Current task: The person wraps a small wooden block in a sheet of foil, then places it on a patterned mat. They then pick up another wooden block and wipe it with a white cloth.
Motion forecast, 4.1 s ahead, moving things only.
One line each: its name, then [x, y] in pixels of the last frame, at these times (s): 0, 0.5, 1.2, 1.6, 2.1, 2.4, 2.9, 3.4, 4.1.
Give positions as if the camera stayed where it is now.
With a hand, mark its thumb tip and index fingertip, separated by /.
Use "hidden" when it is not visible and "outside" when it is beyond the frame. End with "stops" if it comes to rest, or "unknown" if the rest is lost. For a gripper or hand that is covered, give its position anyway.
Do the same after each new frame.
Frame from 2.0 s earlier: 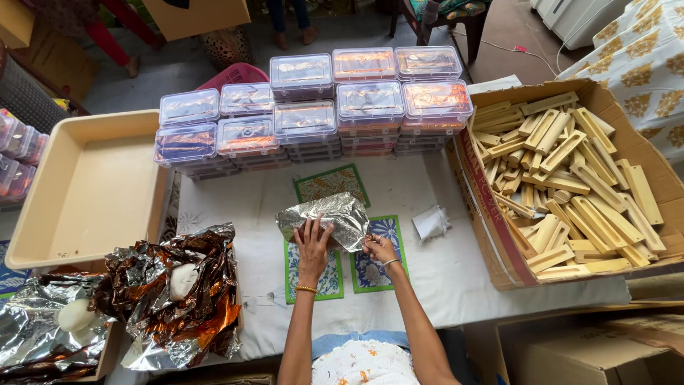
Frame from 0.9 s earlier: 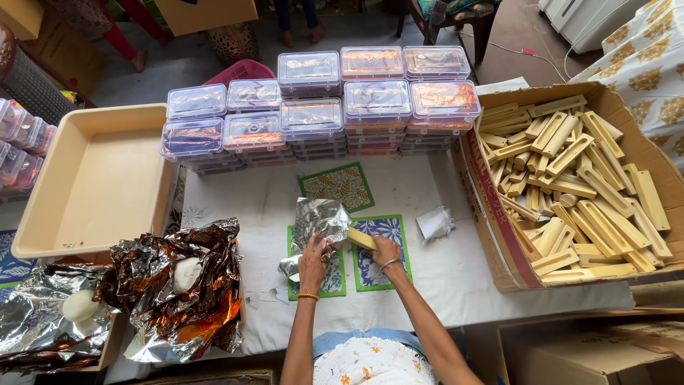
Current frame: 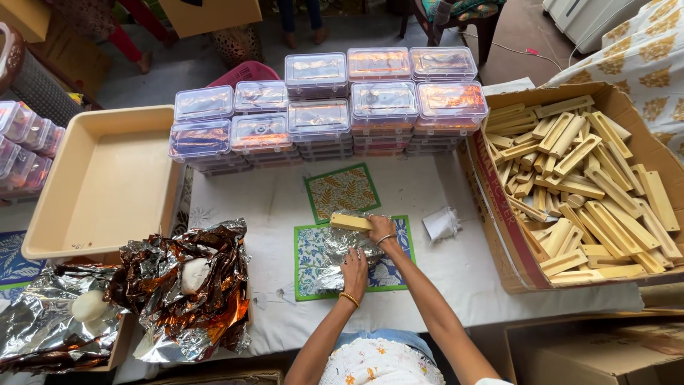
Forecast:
silver and copper foil sheet: [348, 251] [358, 259] [367, 260] [369, 241] [370, 227] [366, 225] [361, 230] [367, 245] [364, 259]
small wooden block: [352, 222] [359, 224] [360, 223] [365, 223] hidden hidden hidden [367, 231] [362, 231]
left hand: [359, 263]/[359, 246] [386, 275]/[390, 270] [400, 290]/[402, 284] [358, 227]/[355, 205] [364, 228]/[354, 223] [356, 228]/[352, 226] [360, 232]/[359, 220] [358, 242]/[365, 227] [382, 280]/[386, 269]
right hand: [365, 232]/[365, 219] [375, 231]/[373, 217] [382, 224]/[373, 215] [383, 225]/[373, 214] [373, 225]/[375, 218] [370, 218]/[372, 216] [373, 220]/[377, 213] [368, 235]/[376, 224] [375, 237]/[375, 220]

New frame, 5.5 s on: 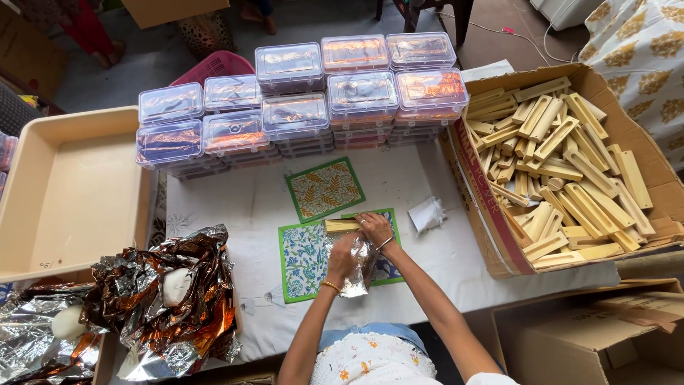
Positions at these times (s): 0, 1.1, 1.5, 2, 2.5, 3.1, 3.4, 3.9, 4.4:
silver and copper foil sheet: [356, 260] [353, 264] [352, 259] [350, 235] [354, 253] [353, 240] [356, 251] [351, 250] [345, 246]
left hand: [361, 248]/[358, 236] [342, 227]/[341, 216] [341, 226]/[338, 217] [340, 222]/[337, 222] [337, 229]/[342, 218] [336, 231]/[340, 217] [347, 253]/[354, 231] [362, 280]/[389, 277] [378, 275]/[381, 273]

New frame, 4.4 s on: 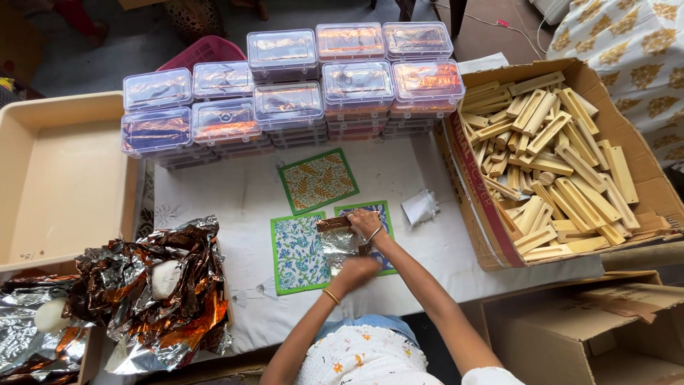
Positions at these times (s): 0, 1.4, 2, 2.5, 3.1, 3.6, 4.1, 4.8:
silver and copper foil sheet: [342, 241] [350, 247] [351, 248] [354, 249] [351, 231] [344, 237] stops
left hand: [375, 269]/[378, 268] [331, 231]/[333, 215] [339, 231]/[333, 216] [340, 232]/[334, 224] [329, 226]/[336, 206] [358, 261]/[369, 252] [359, 263]/[346, 235] [349, 256]/[349, 242]

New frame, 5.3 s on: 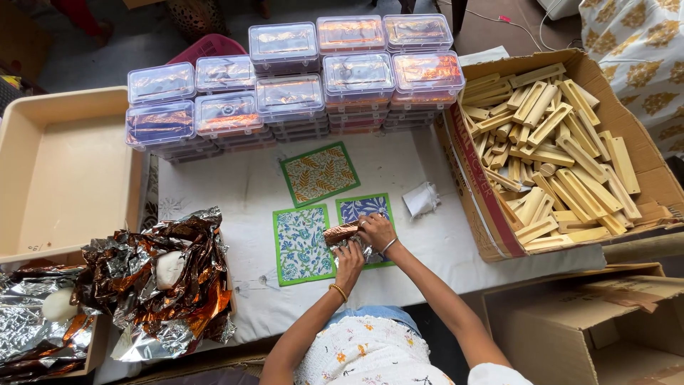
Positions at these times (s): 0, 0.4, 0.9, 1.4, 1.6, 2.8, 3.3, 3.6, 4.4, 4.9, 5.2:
silver and copper foil sheet: [346, 237] [342, 231] [336, 224] [336, 225] [336, 226] [337, 230] [347, 230] stops
left hand: [353, 254]/[353, 239] [362, 261]/[375, 248] [348, 263]/[365, 246] [350, 262]/[365, 246] [349, 262]/[365, 245] [351, 250]/[348, 250] [333, 220]/[338, 218] [334, 220]/[338, 218] [345, 231]/[340, 216] [337, 226]/[340, 220] [344, 233]/[341, 222]
right hand: [356, 233]/[359, 222] [355, 227]/[353, 212] [353, 221]/[350, 206] [355, 224]/[351, 214] [355, 225]/[351, 214] [357, 224]/[351, 213] [358, 222]/[351, 211] [356, 227]/[349, 212] [355, 225]/[352, 217] stops

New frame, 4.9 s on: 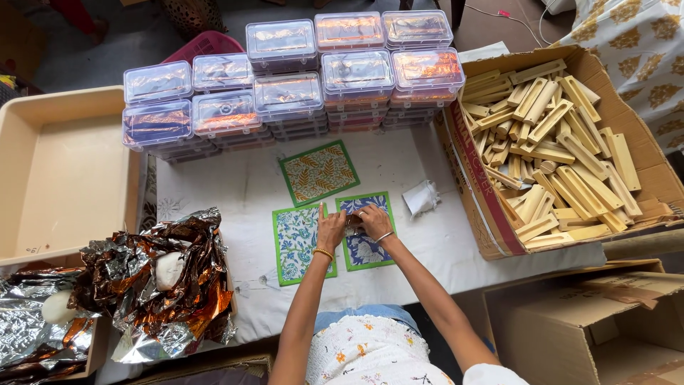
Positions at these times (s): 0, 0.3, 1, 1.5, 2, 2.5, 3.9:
silver and copper foil sheet: [352, 220] [351, 223] [352, 225] [359, 196] [405, 156] [416, 157] [416, 157]
left hand: [339, 222]/[342, 216] [346, 228]/[343, 217] [341, 228]/[342, 217] [354, 245]/[347, 222] [355, 242]/[349, 221] [351, 239]/[346, 219] [349, 243]/[347, 224]
right hand: [359, 223]/[354, 212] [359, 221]/[354, 214] [357, 229]/[355, 221] [367, 213]/[369, 199] [413, 170]/[413, 166] [391, 188]/[399, 173] [536, 189]/[560, 178]

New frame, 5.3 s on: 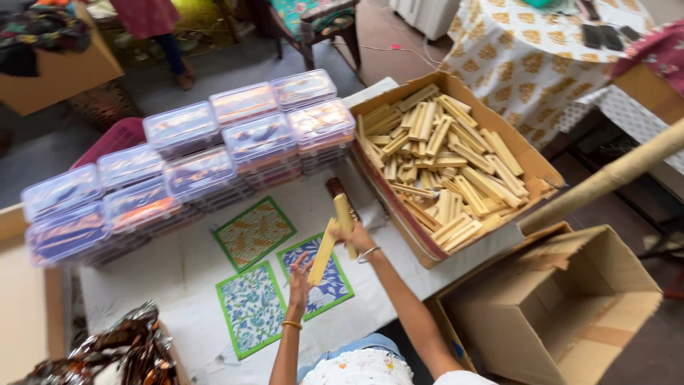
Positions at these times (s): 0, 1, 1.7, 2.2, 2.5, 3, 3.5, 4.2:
small wooden block: [322, 255] [292, 264] [309, 255] [294, 262] [293, 264] stops
small wooden block: [345, 222] [309, 234] stops
small white cloth: [372, 215] [380, 206] [371, 240] [298, 258] [285, 282] [293, 262] [282, 286] [282, 287]
left hand: [299, 263]/[307, 253] [290, 266]/[306, 262] [316, 265]/[313, 265] [289, 284]/[283, 273] [286, 288]/[281, 276] stops
right hand: [331, 231]/[331, 229] [369, 216]/[371, 195] [375, 249]/[376, 239] [306, 269]/[295, 263] [298, 283]/[285, 278] [298, 267]/[292, 259] [292, 284]/[282, 279] [288, 285]/[285, 283]

